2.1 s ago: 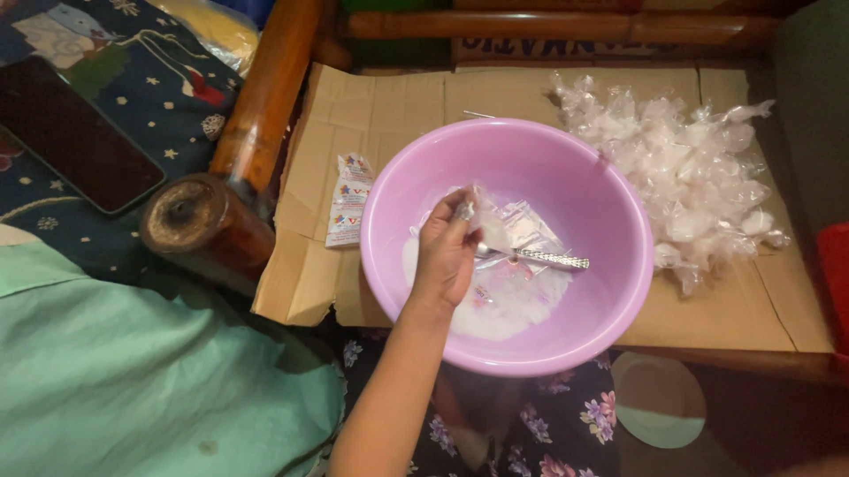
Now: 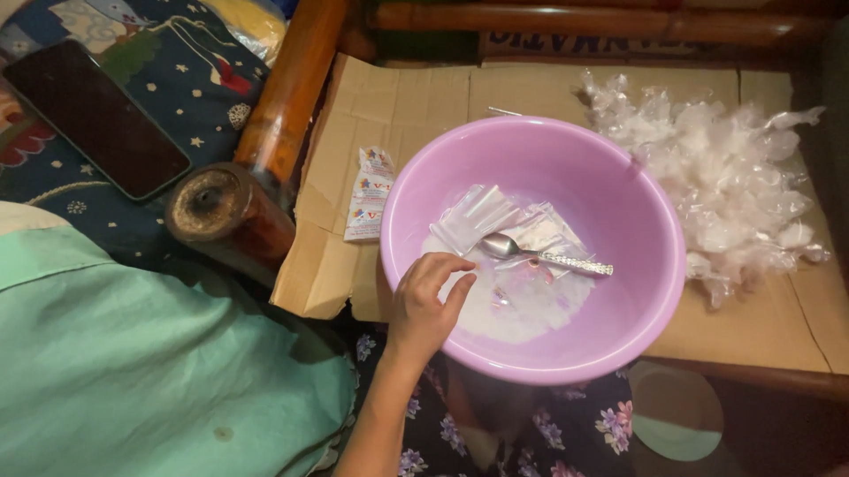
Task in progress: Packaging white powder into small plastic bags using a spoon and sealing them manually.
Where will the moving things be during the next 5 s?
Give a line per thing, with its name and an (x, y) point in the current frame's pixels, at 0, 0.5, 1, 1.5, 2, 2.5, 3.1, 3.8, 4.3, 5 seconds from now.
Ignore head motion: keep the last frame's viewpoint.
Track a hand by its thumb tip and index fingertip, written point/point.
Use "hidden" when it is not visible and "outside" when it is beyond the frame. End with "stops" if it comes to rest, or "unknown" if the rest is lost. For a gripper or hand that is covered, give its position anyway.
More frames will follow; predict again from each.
small clear plastic bag: hidden hidden hidden (547, 230) (554, 235) (551, 231) (552, 166) (507, 180) (511, 175) (541, 146)
left hand: (473, 276)/(473, 269) (473, 272)/(474, 266) (350, 210)/(347, 204) (488, 243)/(490, 202) (520, 250)/(518, 241) (533, 235)/(528, 235) (542, 155)/(545, 162) (487, 152)/(487, 161) (428, 138)/(444, 140) (462, 159)/(450, 139)

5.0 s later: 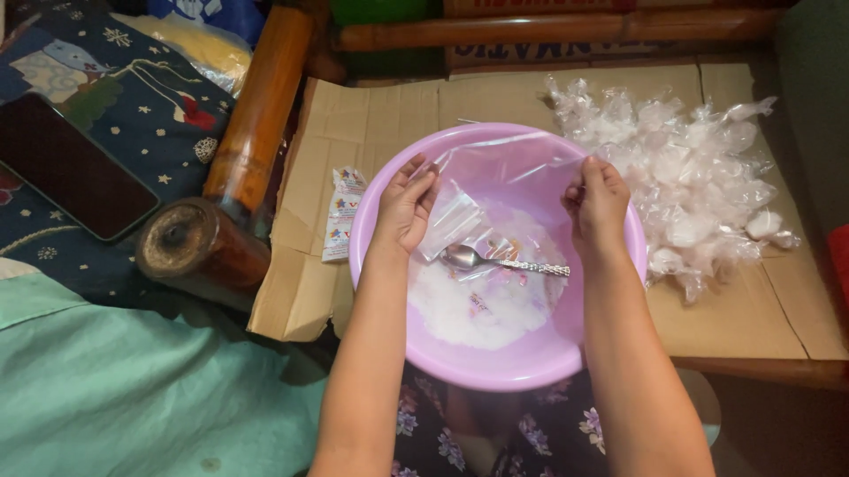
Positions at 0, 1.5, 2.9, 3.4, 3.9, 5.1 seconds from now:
small clear plastic bag: (507, 159) (499, 213) (498, 219) (497, 214) (503, 210) (506, 189)
left hand: (435, 175)/(422, 156) (501, 209)/(497, 198) (499, 220)/(503, 205) (496, 210)/(497, 195) (481, 207)/(497, 200) (508, 204)/(502, 184)
right hand: (591, 156)/(583, 166) (506, 188)/(506, 201) (500, 194)/(501, 211) (501, 208)/(506, 187) (513, 200)/(521, 194) (507, 200)/(507, 182)

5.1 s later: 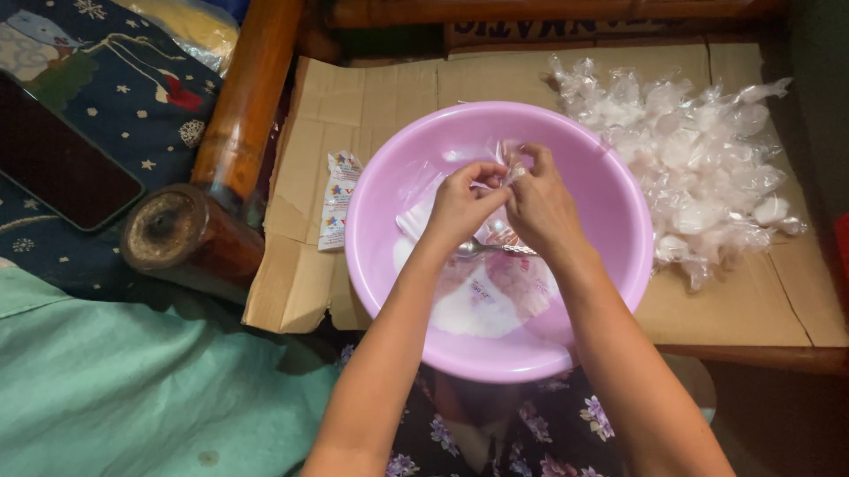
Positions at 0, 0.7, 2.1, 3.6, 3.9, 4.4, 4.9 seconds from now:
left hand: (509, 191)/(503, 170) (489, 177)/(486, 155) (495, 183)/(506, 170) (497, 184)/(506, 169) (497, 183)/(507, 171) (511, 200)/(509, 175) (512, 198)/(508, 174)

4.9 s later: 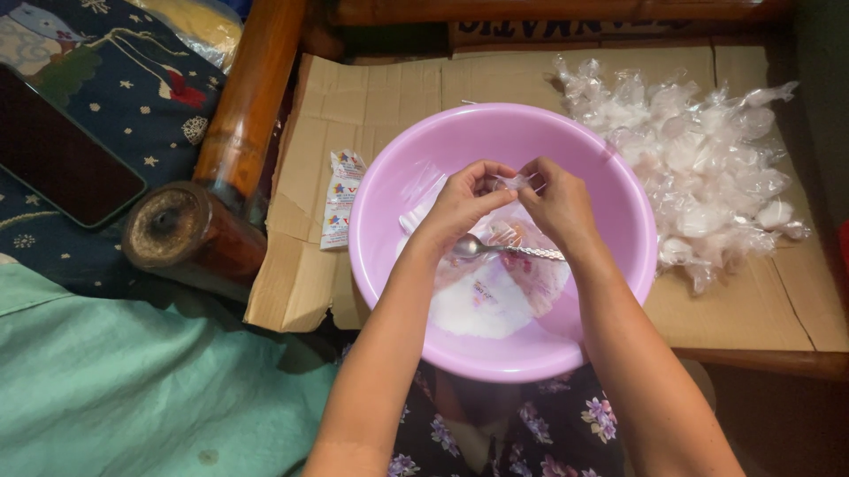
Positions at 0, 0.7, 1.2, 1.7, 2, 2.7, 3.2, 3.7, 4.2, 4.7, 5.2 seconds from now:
small clear plastic bag: (513, 187) (512, 187) (497, 187) (497, 189) (515, 192) (485, 175) (418, 172) (418, 197) (409, 190) (428, 200) (421, 200)
left hand: (516, 197)/(513, 173) (515, 197)/(513, 174) (484, 182)/(491, 164) (488, 183)/(491, 160) (516, 197)/(522, 176) (468, 180)/(481, 172) (407, 179)/(404, 152) (411, 212)/(406, 185) (398, 199)/(399, 185) (421, 217)/(417, 183) (417, 208)/(411, 178)
right hand: (518, 189)/(521, 178) (520, 187)/(521, 178) (509, 186)/(505, 156) (507, 189)/(509, 167) (526, 188)/(527, 156) (515, 185)/(500, 172) (554, 272)/(553, 259) (548, 270)/(541, 245) (547, 271)/(541, 255) (549, 269)/(541, 251) (543, 268)/(546, 259)

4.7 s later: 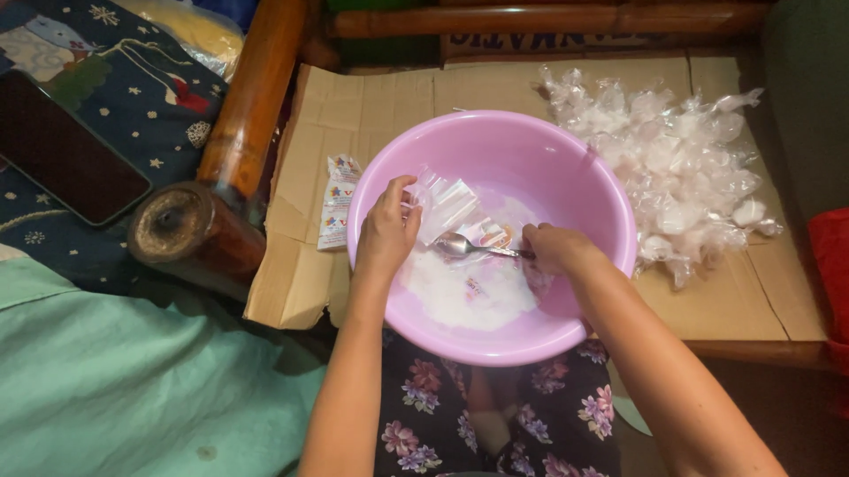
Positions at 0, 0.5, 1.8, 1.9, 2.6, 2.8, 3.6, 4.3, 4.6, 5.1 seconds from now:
metal spoon: (492, 250) (489, 253) (577, 212) (571, 225) (499, 264) (523, 227) (535, 197) (526, 159) (589, 161) (545, 224)
small clear plastic bag: (423, 196) (416, 196) (412, 196) (413, 195) (417, 192) (420, 199) (472, 217) (475, 194) (449, 163) (440, 186)
left hand: (416, 213)/(413, 180) (412, 204)/(407, 176) (406, 195)/(402, 175) (405, 194)/(401, 176) (407, 196)/(404, 178) (416, 200)/(414, 182) (462, 202)/(475, 183) (458, 178)/(466, 172) (432, 139)/(444, 130) (416, 174)/(426, 164)
right hand: (539, 264)/(531, 248) (534, 263)/(536, 255) (611, 162)/(599, 175) (604, 170)/(593, 184) (542, 221)/(528, 231) (599, 195)/(578, 200) (616, 172)/(593, 174) (566, 151)/(557, 146) (676, 128)/(656, 136) (601, 184)/(588, 192)

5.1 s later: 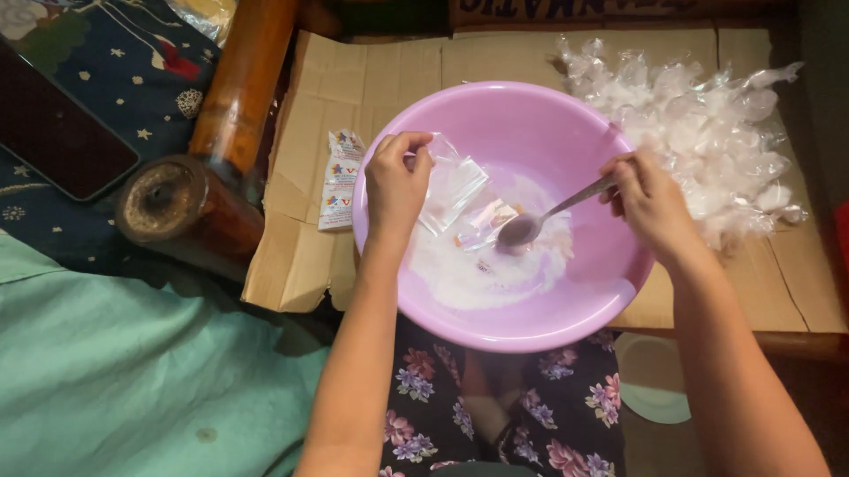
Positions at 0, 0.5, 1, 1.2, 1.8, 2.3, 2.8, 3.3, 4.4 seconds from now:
metal spoon: (557, 208) (579, 218) (539, 224) (578, 161) (571, 131) (544, 202) (526, 227) stops
small clear plastic bag: (444, 166) (443, 163) (461, 176) (472, 180) (467, 180) (459, 143) (525, 160) (556, 159) (508, 199)
left hand: (419, 151)/(430, 141) (421, 151)/(431, 140) (451, 159)/(452, 137) (466, 165)/(468, 140) (456, 162)/(457, 137) (439, 100)/(439, 65) (507, 146)/(496, 105) (504, 185)/(503, 191) (501, 189)/(497, 165)
right hand: (619, 165)/(604, 174) (622, 158)/(605, 177) (614, 172)/(594, 187) (693, 121)/(670, 131) (641, 115)/(627, 118) (577, 222)/(584, 210) (503, 177)/(517, 155) (576, 136)/(586, 133) (501, 214)/(524, 198)

